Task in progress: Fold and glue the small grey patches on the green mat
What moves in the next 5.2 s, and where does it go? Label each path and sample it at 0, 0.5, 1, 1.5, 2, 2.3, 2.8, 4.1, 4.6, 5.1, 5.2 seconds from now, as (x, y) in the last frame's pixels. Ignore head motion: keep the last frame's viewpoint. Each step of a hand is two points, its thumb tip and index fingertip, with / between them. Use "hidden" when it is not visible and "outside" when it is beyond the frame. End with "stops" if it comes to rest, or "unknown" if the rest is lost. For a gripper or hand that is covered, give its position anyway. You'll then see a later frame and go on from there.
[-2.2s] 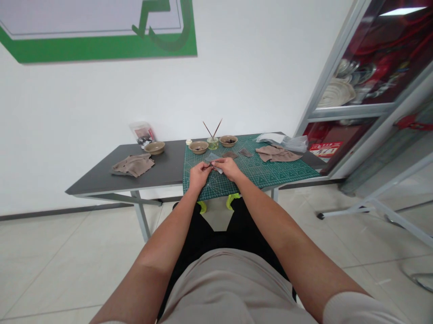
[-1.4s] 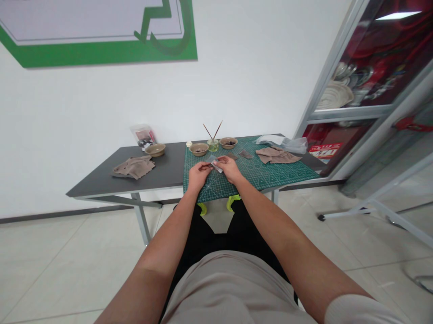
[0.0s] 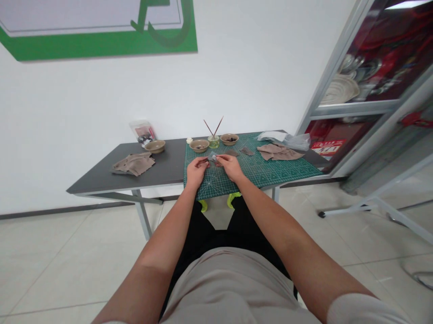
small grey patch: (213, 157) (215, 157) (215, 157) (215, 158) (214, 158) (212, 160) (211, 164) (207, 162) (202, 154) stops
small dark piece: (206, 161) (206, 163) (206, 162) (207, 162) (207, 162) (208, 163) (208, 164) (198, 161) (193, 162) stops
left hand: (209, 164)/(207, 160) (207, 165)/(207, 162) (208, 165)/(207, 162) (209, 165)/(208, 163) (208, 165)/(208, 160) (211, 166)/(209, 161) (212, 166)/(210, 164) (203, 159)/(196, 159) (196, 160)/(191, 160) stops
right hand: (215, 158)/(214, 158) (215, 158)/(215, 159) (215, 158)/(215, 159) (215, 158)/(215, 159) (215, 158)/(214, 158) (214, 161)/(211, 158) (212, 165)/(208, 162) (205, 160)/(204, 159) (200, 156)/(199, 153) (198, 164)/(194, 162) (199, 166)/(196, 165)

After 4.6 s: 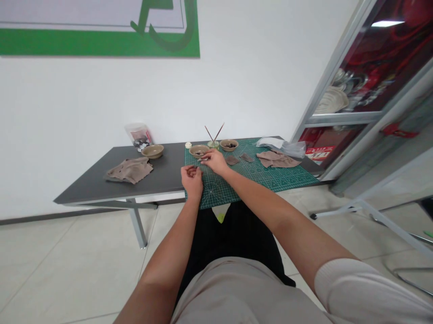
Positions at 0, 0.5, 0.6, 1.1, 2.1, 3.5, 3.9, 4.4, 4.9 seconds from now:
small dark piece: (194, 170) (195, 168) (194, 170) (194, 170) (198, 170) (202, 168) (207, 168) (207, 171) (209, 171)
thin wooden glue brush: (219, 133) (219, 133) (219, 133) (219, 133) (217, 132) (234, 129) (231, 163) stops
left hand: (198, 168)/(192, 168) (197, 167)/(191, 168) (197, 167)/(191, 167) (198, 168)/(193, 168) (201, 170)/(198, 166) (205, 170)/(202, 165) (210, 171)/(207, 165) (212, 174)/(209, 167) (213, 176)/(210, 169)
right hand: (201, 163)/(200, 160) (199, 171)/(194, 168) (199, 173)/(196, 171) (224, 141)/(226, 137) (217, 128)/(217, 129) (236, 124)/(238, 128) (238, 158)/(239, 160) (234, 159)/(235, 160) (235, 158)/(236, 160)

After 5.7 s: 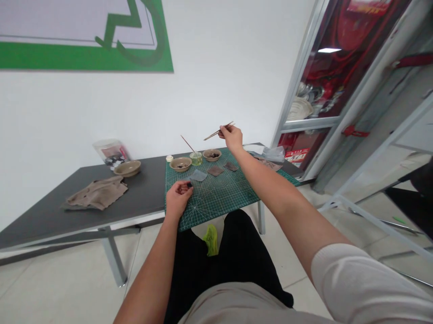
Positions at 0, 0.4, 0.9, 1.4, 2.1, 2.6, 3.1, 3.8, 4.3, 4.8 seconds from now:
thin wooden glue brush: (219, 131) (207, 143) (207, 144) (208, 143) (205, 142) (202, 141) (202, 140) (201, 145) (204, 135) (200, 138)
right hand: (220, 126)/(220, 130) (206, 139)/(208, 143) (206, 139)/(207, 142) (208, 138)/(209, 141) (205, 137)/(205, 140) (200, 135)/(201, 136) (197, 136)/(198, 133) (197, 143)/(198, 145) (195, 130)/(196, 134) (193, 138)/(196, 139)

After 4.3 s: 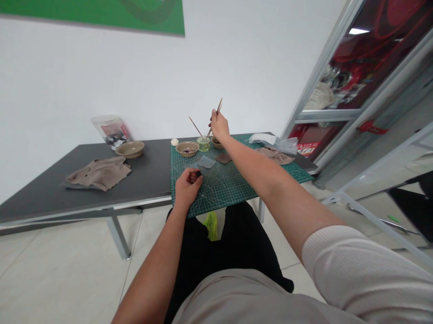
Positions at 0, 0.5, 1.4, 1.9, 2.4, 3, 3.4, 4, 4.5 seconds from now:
thin wooden glue brush: (215, 118) (210, 121) (209, 125) (216, 118) (211, 121) (203, 118) (208, 121) (209, 130) (210, 129)
right hand: (206, 112)/(206, 117) (202, 121)/(204, 123) (201, 126)/(204, 128) (207, 118)/(211, 118) (204, 122)/(209, 121) (198, 123)/(201, 121) (202, 126)/(204, 125) (203, 130)/(206, 134) (199, 174)/(203, 170)

